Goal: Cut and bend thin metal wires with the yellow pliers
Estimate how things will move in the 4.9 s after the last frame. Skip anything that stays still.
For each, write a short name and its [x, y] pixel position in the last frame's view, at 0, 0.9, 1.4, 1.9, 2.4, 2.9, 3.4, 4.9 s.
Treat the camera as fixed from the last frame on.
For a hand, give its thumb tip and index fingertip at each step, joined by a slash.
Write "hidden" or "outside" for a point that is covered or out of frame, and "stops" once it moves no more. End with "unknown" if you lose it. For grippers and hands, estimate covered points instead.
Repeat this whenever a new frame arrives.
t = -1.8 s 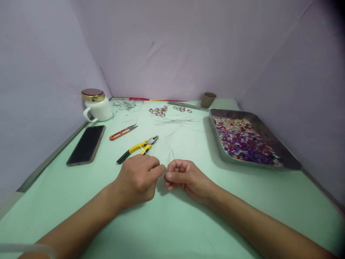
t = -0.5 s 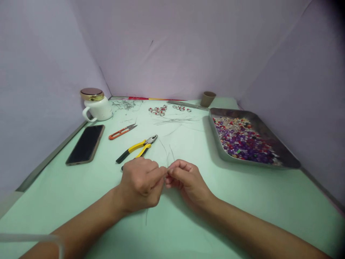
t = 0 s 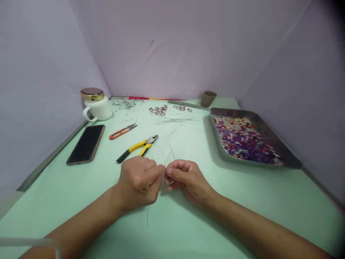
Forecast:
yellow and black pliers: [142, 147] [142, 147] [142, 147] [142, 147] [142, 147] [142, 147] [143, 145] [165, 161]
thin bent metal wire: [165, 170] [163, 171] [163, 177] [170, 165] [169, 166] [168, 172] [173, 160] [186, 143]
left hand: [159, 172]/[165, 174] [157, 169]/[164, 175] [156, 175]/[163, 181] [164, 172]/[169, 178] [164, 161]/[164, 165] [165, 162]/[162, 160] [145, 150]/[143, 145] [149, 187]/[171, 173]
right hand: [166, 172]/[168, 173] [170, 169]/[165, 173] [164, 177]/[163, 183] [171, 163]/[169, 167] [169, 165]/[169, 171] [167, 171]/[169, 177] [171, 160]/[173, 167] [184, 142]/[185, 148]

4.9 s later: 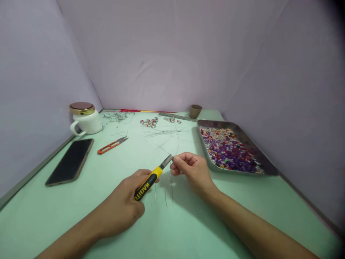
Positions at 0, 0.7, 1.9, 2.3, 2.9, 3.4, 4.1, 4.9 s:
yellow and black pliers: [154, 177] [154, 178] [156, 180] [153, 174] [135, 161] stops
thin bent metal wire: [174, 157] [173, 159] [173, 161] [172, 159] [172, 162] [170, 162] stops
left hand: [136, 208]/[159, 190] [135, 207]/[159, 191] [140, 206]/[152, 197] [140, 202]/[157, 184] [135, 171]/[133, 169] [135, 169]/[132, 165] stops
right hand: [172, 157]/[173, 162] [171, 158]/[173, 165] [170, 161]/[172, 167] [172, 159]/[173, 164] [173, 160]/[173, 165] [171, 161]/[171, 167] stops

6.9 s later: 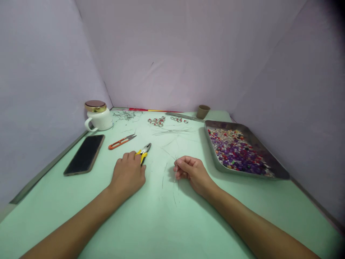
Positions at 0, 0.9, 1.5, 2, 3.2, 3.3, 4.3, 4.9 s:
left hand: [143, 165]/[141, 160] [143, 165]/[141, 160] [143, 165]/[141, 160] [143, 165]/[140, 160] [172, 176]/[175, 164] [174, 175]/[177, 166] [176, 171]/[175, 177] [175, 167]/[175, 171]
right hand: [176, 161]/[177, 166] [176, 161]/[177, 167] [176, 161]/[177, 167] [176, 161]/[177, 166] [173, 166]/[174, 173] [174, 165]/[175, 173] [181, 166]/[176, 170] [179, 168]/[177, 174]

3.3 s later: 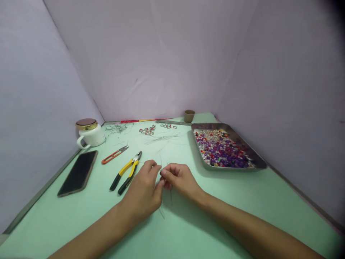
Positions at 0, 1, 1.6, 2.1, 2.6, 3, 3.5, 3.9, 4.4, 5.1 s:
yellow and black pliers: [130, 167] [130, 167] [130, 167] [130, 167] [130, 167] [130, 167] [130, 167] [130, 167] [129, 166] [139, 175]
thin bent metal wire: [161, 171] [163, 172] [162, 172] [159, 173] [158, 180] [161, 177] [166, 174] [164, 173] [168, 168] [173, 157]
left hand: [162, 180]/[164, 172] [161, 176]/[161, 182] [161, 172]/[161, 176] [157, 169]/[157, 174] [157, 175]/[157, 179] [162, 178]/[158, 179] [157, 175]/[161, 177] [152, 174]/[156, 180] [129, 179]/[128, 177] [131, 203]/[149, 185]
right hand: [160, 171]/[162, 178] [166, 171]/[162, 176] [164, 173]/[163, 179] [168, 181]/[170, 186] [176, 179]/[172, 173] [159, 180]/[160, 181] [163, 170]/[167, 173] [162, 170]/[167, 173] [168, 162]/[171, 166] [174, 153]/[175, 156]

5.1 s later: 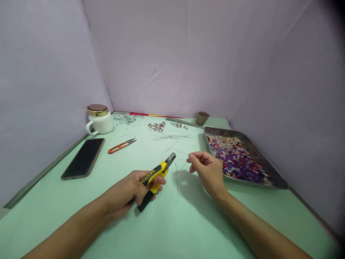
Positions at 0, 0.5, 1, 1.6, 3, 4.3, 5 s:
yellow and black pliers: [157, 174] [160, 174] [160, 172] [160, 173] [152, 166] [149, 161] [149, 161]
left hand: [142, 202]/[161, 185] [146, 202]/[164, 186] [144, 202]/[165, 181] [143, 203]/[166, 180] [138, 195]/[159, 171] [137, 188]/[155, 166] [138, 187]/[155, 167]

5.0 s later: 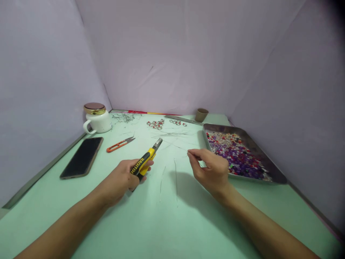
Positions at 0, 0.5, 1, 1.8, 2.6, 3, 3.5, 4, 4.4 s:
yellow and black pliers: [146, 159] [146, 159] [144, 157] [144, 158] [140, 154] [156, 166] [163, 176] [160, 175] [157, 169]
thin bent metal wire: [187, 151] [186, 152] [187, 152] [188, 152] [196, 144] [201, 144] [190, 152] [183, 155] [183, 156]
left hand: [136, 186]/[153, 165] [137, 185]/[152, 167] [130, 184]/[148, 167] [134, 185]/[151, 166] [133, 179]/[147, 161] [137, 201]/[161, 177] [150, 207]/[170, 186] [144, 200]/[163, 187] [140, 195]/[161, 177]
right hand: [192, 155]/[188, 155] [190, 157]/[187, 156] [191, 153]/[189, 154] [190, 153]/[188, 154] [198, 142]/[200, 144] [199, 144]/[203, 146] [189, 152]/[192, 154] [184, 155]/[183, 158] [181, 157]/[182, 159]

